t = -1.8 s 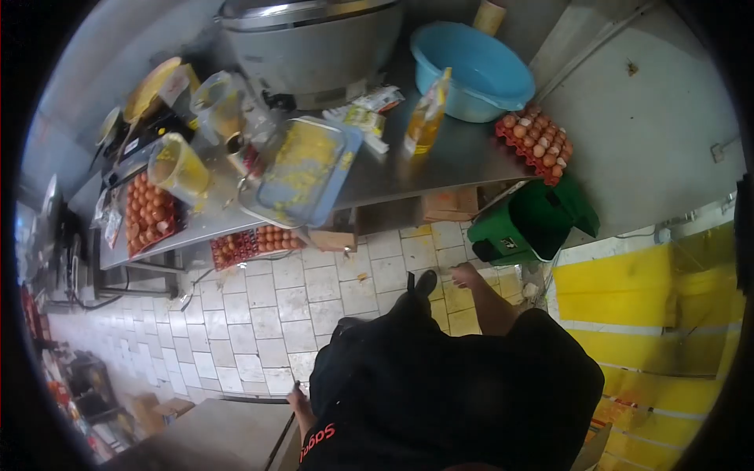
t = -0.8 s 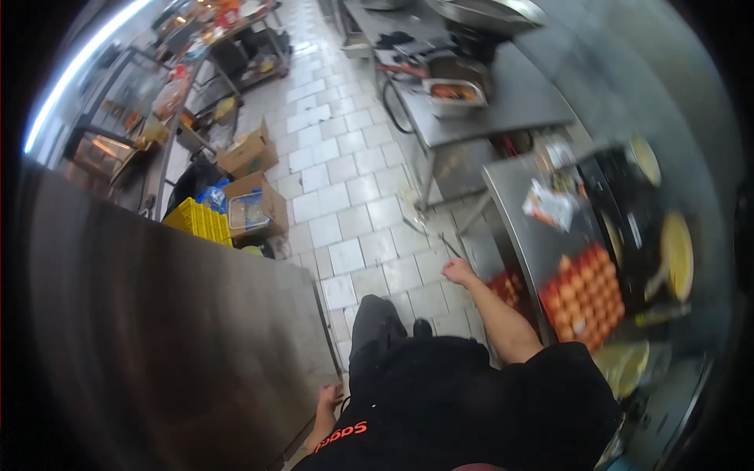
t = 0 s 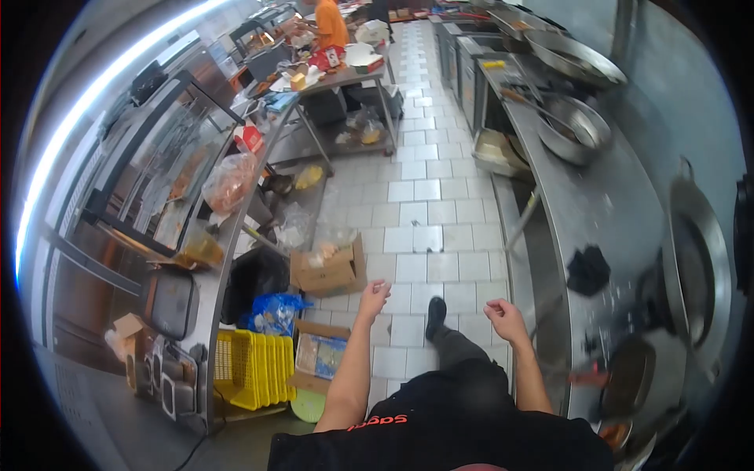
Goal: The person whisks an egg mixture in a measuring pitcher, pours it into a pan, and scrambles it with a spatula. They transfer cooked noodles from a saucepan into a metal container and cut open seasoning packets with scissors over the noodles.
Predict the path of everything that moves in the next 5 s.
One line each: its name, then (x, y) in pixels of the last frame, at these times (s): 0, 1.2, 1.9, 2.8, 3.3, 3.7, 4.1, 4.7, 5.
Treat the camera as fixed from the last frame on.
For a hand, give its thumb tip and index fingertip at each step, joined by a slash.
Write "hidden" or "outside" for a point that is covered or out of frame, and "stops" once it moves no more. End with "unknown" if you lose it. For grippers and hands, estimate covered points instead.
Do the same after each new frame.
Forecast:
square steel container: (368, 66) (368, 66) (368, 66) (370, 55) (344, 41) (352, 97) (397, 201) outside outside
metal tongs: hidden hidden hidden (328, 39) outside (344, 65) (389, 147) outside outside
left hand: (388, 284)/(384, 282) (338, 104)/(337, 109) (340, 30)/(337, 32) (363, 41)/(359, 44) (352, 27)/(342, 28) (372, 76)/(365, 84) (415, 168)/(425, 184) (474, 463)/(499, 463) outside
right hand: (484, 309)/(487, 306) (388, 37)/(390, 40) (365, 19)/(366, 20) (336, 40)/(336, 41) outside (343, 56)/(338, 59) (375, 139)/(376, 146) (352, 450)/(346, 465) outside

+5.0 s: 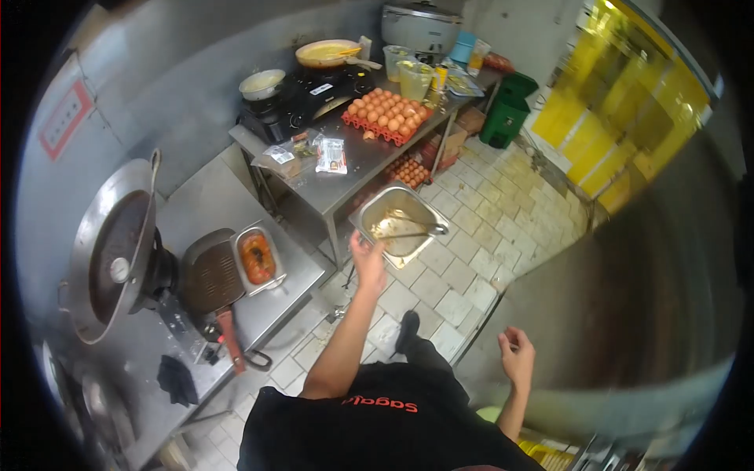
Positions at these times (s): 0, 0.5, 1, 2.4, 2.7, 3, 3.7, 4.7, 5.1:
square steel container: (399, 224) (357, 146) (352, 129) stops
metal tongs: (412, 228) (367, 145) (358, 125) (284, 78) (278, 87) (281, 90) (323, 44) (360, 98) (332, 65)
saucepan with black handle: (263, 86) (263, 86) (263, 86) (268, 88) (271, 91) (275, 96) (301, 92) (295, 105) (300, 101)
cooked noodles: hidden (263, 81) (263, 81) (268, 94) (263, 102) (266, 114) (297, 74) (349, 134) (349, 134)
left hand: (382, 242)/(360, 228) (352, 152)/(334, 155) (325, 134)/(317, 141) (290, 88)/(292, 94) (295, 92)/(298, 99) (304, 99)/(306, 105) (331, 98)/(334, 104) (320, 113)/(321, 119) (326, 110)/(328, 117)
right hand: (502, 337)/(509, 330) (406, 126)/(404, 118) (377, 123)/(367, 119) (288, 74)/(298, 72) (279, 86)/(284, 86) (286, 87)/(289, 94) (332, 39)/(332, 47) (367, 91)/(369, 89) (344, 57)/(346, 57)

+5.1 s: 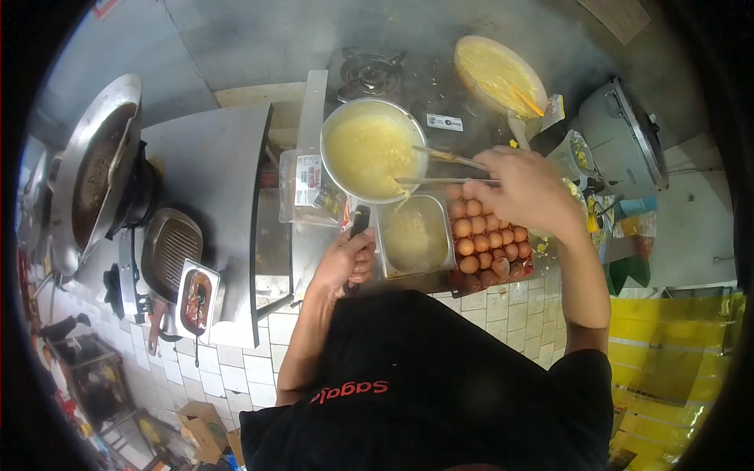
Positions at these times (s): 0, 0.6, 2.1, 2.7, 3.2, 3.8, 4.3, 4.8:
metal tongs: (448, 170) (412, 171) (472, 232) (422, 176) (389, 178) (494, 195) (465, 200) (424, 186)
saucepan with black handle: (373, 151) (387, 156) (376, 156) (381, 161) (377, 166) (341, 181) (355, 172) (369, 170)
left hand: (372, 229)/(361, 249) (387, 240)/(377, 253) (368, 234)/(355, 252) (376, 243)/(366, 258) (378, 251)/(373, 260) (362, 252)/(369, 263) (362, 256)/(353, 270) (371, 251)/(359, 270)
right hand: (477, 184)/(488, 174) (424, 178)/(425, 177) (500, 243)/(501, 230) (437, 189)/(443, 181) (435, 190)/(433, 202) (536, 209)/(535, 211) (503, 219)/(501, 195) (439, 201)/(454, 196)

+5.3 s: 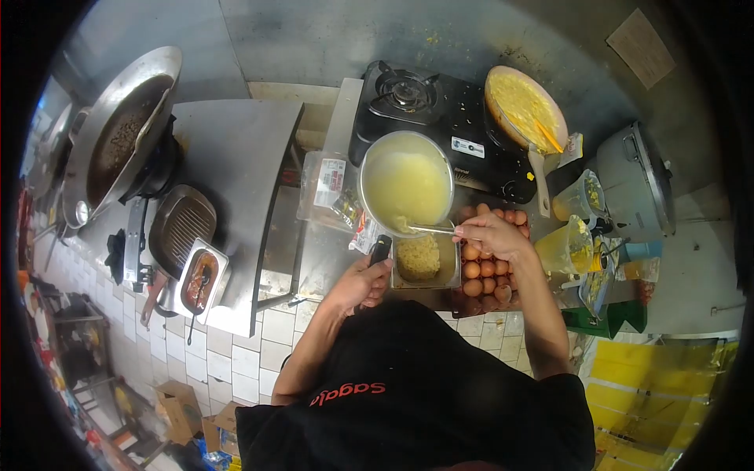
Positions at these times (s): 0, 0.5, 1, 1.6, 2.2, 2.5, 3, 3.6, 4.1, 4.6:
metal tongs: (436, 230) (484, 248) (479, 231) (455, 199) (462, 199) (459, 208) (423, 224) (471, 222) (453, 280) (441, 280)
saucepan with black handle: (406, 184) (399, 176) (402, 176) (410, 180) (401, 177) (406, 175) (408, 175) (397, 161) (407, 107) (415, 78)
left hand: (392, 262)/(387, 267) (386, 251)/(376, 262) (388, 251)/(377, 263) (395, 254)/(384, 264) (390, 250)/(380, 261) (393, 249)/(382, 260) (394, 250)/(384, 260) (384, 232)/(372, 246) (395, 167)/(392, 178) (418, 104)/(416, 112)
right hand: (459, 231)/(456, 241) (519, 254)/(512, 259) (509, 251)/(515, 243) (464, 213)/(476, 215) (495, 222)/(490, 231) (471, 222)/(481, 220) (445, 230)/(443, 240) (512, 240)/(503, 253) (468, 281)/(479, 277) (458, 279)/(466, 268)

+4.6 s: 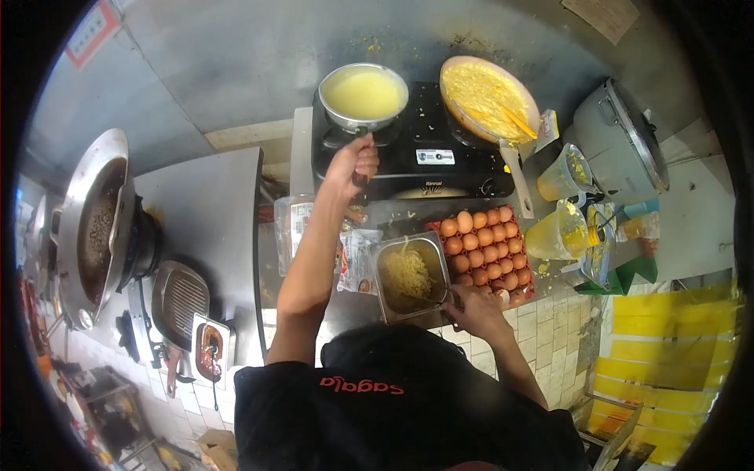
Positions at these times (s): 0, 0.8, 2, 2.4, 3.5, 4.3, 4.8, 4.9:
metal tongs: (431, 309) hidden hidden hidden hidden hidden (452, 343) (452, 343)
seasoning packets: (355, 215) hidden (490, 328) (480, 362) outside outside outside outside
left hand: (368, 133)/(367, 143) (337, 249)/(326, 232) (456, 315)/(445, 307) (479, 370)/(476, 355) outside outside outside outside
right hand: (447, 305)/(455, 290) (353, 229)/(355, 226) (535, 336)/(534, 327) (541, 407)/(537, 406) outside outside outside outside

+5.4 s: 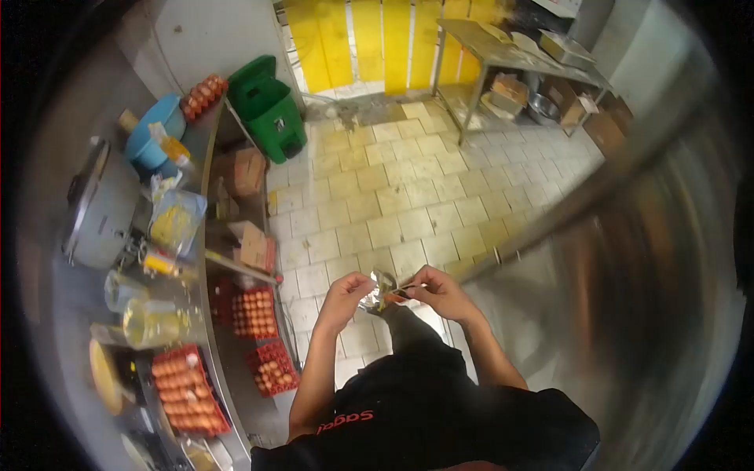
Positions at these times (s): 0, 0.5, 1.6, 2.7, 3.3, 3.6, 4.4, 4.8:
seasoning packets: (384, 293) (350, 83) outside (418, 5) outside outside (438, 7) (462, 51)
black-handled scissors: hidden hidden outside (471, 16) outside outside (371, 17) (346, 50)
yellow strip curtain: (383, 45) (383, 45) outside hidden outside outside outside (401, 60)
left hand: (374, 287)/(374, 288) (346, 83)/(345, 82) outside (417, 4)/(416, 5) outside outside (440, 5)/(442, 8) (457, 51)/(460, 52)
right hand: (410, 290)/(413, 287) (347, 76)/(351, 79) (441, 1)/(447, 4) (470, 23)/(473, 25) (421, 2)/(423, 4) outside (343, 21)/(339, 27) (338, 81)/(339, 87)

